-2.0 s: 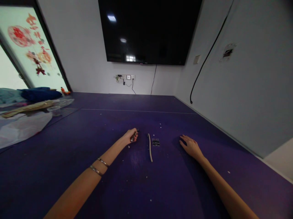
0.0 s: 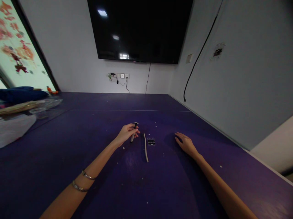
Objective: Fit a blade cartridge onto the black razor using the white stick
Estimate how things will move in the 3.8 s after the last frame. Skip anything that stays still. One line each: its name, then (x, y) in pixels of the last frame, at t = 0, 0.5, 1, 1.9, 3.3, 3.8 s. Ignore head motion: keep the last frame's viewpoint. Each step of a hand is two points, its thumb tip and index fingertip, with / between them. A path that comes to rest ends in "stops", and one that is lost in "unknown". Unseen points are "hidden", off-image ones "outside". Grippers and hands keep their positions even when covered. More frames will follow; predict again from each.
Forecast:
black razor handle: (134, 132) (135, 133) (137, 135) (141, 138) (138, 139) (142, 140)
white stick-like toothbrush: (146, 147) (145, 147) (147, 136) (159, 136) (156, 139) (158, 136)
left hand: (138, 130)/(138, 128) (140, 134)/(138, 132) (142, 135)/(140, 133) (147, 141)/(145, 139) (148, 143)/(146, 141) (148, 144)/(146, 141)
right hand: (176, 138)/(175, 135) (145, 150)/(149, 153) (151, 142)/(152, 148) (163, 136)/(169, 145) stops

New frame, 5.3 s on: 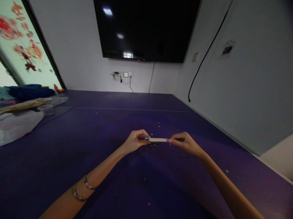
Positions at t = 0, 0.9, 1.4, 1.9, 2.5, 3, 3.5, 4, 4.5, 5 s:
black razor handle: (143, 138) (145, 139) (142, 140) (146, 140) (139, 132) (143, 134) stops
white stick-like toothbrush: (164, 141) (164, 137) (160, 141) (163, 137) (159, 130) (158, 134) (156, 141) (157, 140) (156, 141) (153, 146)
left hand: (152, 143)/(149, 140) (152, 144)/(149, 141) (153, 145)/(150, 142) (153, 145)/(150, 142) (144, 132)/(145, 132) (145, 131)/(147, 135) stops
right hand: (169, 139)/(171, 146) (168, 139)/(170, 145) (167, 141)/(168, 146) (168, 138)/(170, 145) (161, 135)/(157, 137) (159, 138)/(156, 142) (157, 146)/(155, 153) (158, 148)/(157, 154) (156, 149)/(155, 155) (154, 152)/(153, 158)

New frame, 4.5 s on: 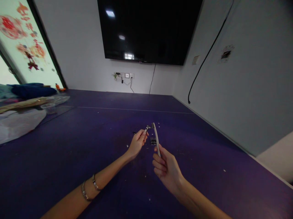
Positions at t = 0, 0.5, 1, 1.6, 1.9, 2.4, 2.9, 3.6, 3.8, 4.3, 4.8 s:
black razor handle: (145, 132) (144, 131) (144, 131) (144, 132) (143, 131) (144, 133) (144, 131) (146, 133) (148, 134) (152, 137) (151, 136)
white stick-like toothbrush: (157, 140) (154, 144) (154, 145) (156, 139) (155, 142) (161, 134) (166, 125) (162, 133) (160, 135) (162, 135) (164, 133)
left hand: (146, 131)/(148, 135) (145, 131)/(147, 135) (145, 131)/(147, 135) (145, 131)/(147, 136) (145, 130)/(146, 135) (145, 131)/(147, 136) (148, 133)/(150, 132) (150, 135)/(149, 139) (151, 136)/(150, 141) (153, 139)/(153, 146) (152, 137)/(153, 142)
right hand: (158, 147)/(156, 153) (155, 150)/(154, 155) (156, 150)/(154, 156) (156, 148)/(155, 153) (156, 150)/(153, 154) (161, 143)/(158, 145) (168, 131)/(166, 132) (164, 133)/(164, 141) (163, 134)/(163, 142) (164, 134)/(163, 142) (166, 132)/(164, 141)

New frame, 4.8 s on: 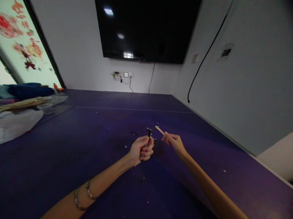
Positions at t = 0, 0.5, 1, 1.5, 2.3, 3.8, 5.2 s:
black razor handle: (149, 136) (148, 136) (148, 137) (148, 138) (143, 132) (145, 133) (146, 137)
white stick-like toothbrush: (163, 133) (164, 131) (165, 133) (164, 134) (154, 135) (152, 143) (158, 132)
left hand: (150, 137)/(151, 143) (152, 138)/(152, 142) (151, 139)/(154, 141) (151, 140)/(153, 142) (148, 134)/(146, 138) (150, 136)/(148, 138) (151, 140)/(149, 143)
right hand: (165, 132)/(163, 141) (168, 132)/(173, 140) (169, 133)/(174, 141) (168, 134)/(173, 142) (155, 138)/(153, 142) (153, 150)/(151, 158) (160, 131)/(162, 137)

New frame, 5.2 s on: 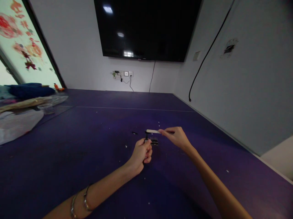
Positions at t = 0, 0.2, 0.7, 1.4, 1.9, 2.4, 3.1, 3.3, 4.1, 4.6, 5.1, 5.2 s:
black razor handle: (146, 137) (144, 136) (145, 136) (147, 137) (147, 136) (147, 138) (147, 136) (148, 137) (140, 131) (137, 129) stops
white stick-like toothbrush: (158, 132) (163, 131) (162, 131) (160, 132) (163, 131) (162, 134) (170, 131) (168, 131) (169, 121) (154, 149) (149, 154) (148, 154)
left hand: (151, 140)/(150, 143) (150, 139)/(148, 142) (152, 138)/(149, 142) (152, 139)/(150, 142) (153, 139)/(152, 143) (152, 139)/(153, 141) (151, 138)/(151, 141) (152, 139)/(153, 141) (144, 129)/(145, 130) (142, 126)/(142, 127) stops
right hand: (161, 131)/(163, 137) (163, 130)/(165, 136) (163, 130)/(163, 135) (162, 130)/(162, 134) (164, 130)/(164, 134) (165, 131)/(168, 137) (170, 130)/(172, 135) (169, 130)/(171, 135) (172, 126)/(168, 126) (153, 141)/(155, 148) (149, 147)/(151, 149) (149, 147)/(151, 149)

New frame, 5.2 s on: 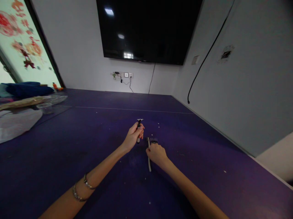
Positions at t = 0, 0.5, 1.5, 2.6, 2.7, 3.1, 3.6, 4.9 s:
black razor handle: (139, 130) (140, 131) (141, 133) (143, 134) (143, 134) (151, 137) stops
black blade cartridge: (154, 141) (154, 141) (154, 141) (154, 132) (154, 132) (154, 129) (152, 130) (153, 131)
left hand: (144, 127)/(143, 128) (145, 129)/(144, 131) (146, 130)/(145, 133) (144, 131)/(147, 132) (145, 132)/(148, 132) (154, 142)/(152, 141) stops
right hand: (149, 148)/(150, 150) (157, 139)/(155, 140) (156, 142)/(155, 142) (156, 134)/(152, 132) (157, 133)/(153, 131) (158, 130)/(153, 129) (156, 132)/(151, 131) (158, 132)/(152, 133)

